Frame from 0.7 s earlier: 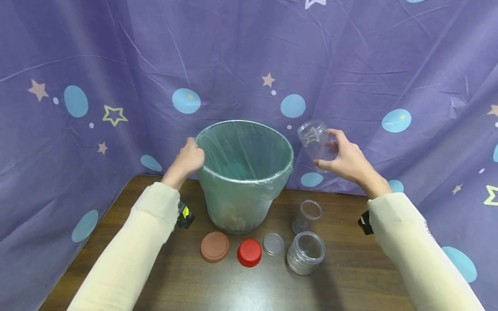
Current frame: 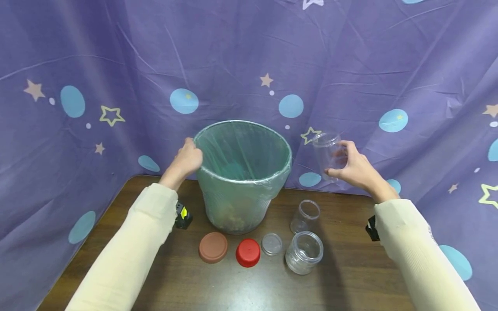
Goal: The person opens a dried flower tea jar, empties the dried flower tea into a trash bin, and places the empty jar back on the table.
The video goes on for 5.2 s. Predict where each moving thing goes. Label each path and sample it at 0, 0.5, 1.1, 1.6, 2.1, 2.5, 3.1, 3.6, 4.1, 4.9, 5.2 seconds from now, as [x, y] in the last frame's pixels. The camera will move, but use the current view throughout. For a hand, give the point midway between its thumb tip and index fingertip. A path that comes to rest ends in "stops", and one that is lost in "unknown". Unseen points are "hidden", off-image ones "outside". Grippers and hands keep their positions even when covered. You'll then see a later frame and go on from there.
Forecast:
clear plastic tea jar: [330, 155] [336, 164] [341, 175] [342, 185] [338, 198] [335, 208] [333, 220] [333, 225] [333, 227] [334, 233] [335, 235]
right hand: [326, 157] [330, 166] [334, 177] [335, 185] [332, 198] [329, 208] [328, 220] [327, 227] [326, 230] [326, 234] [326, 237]

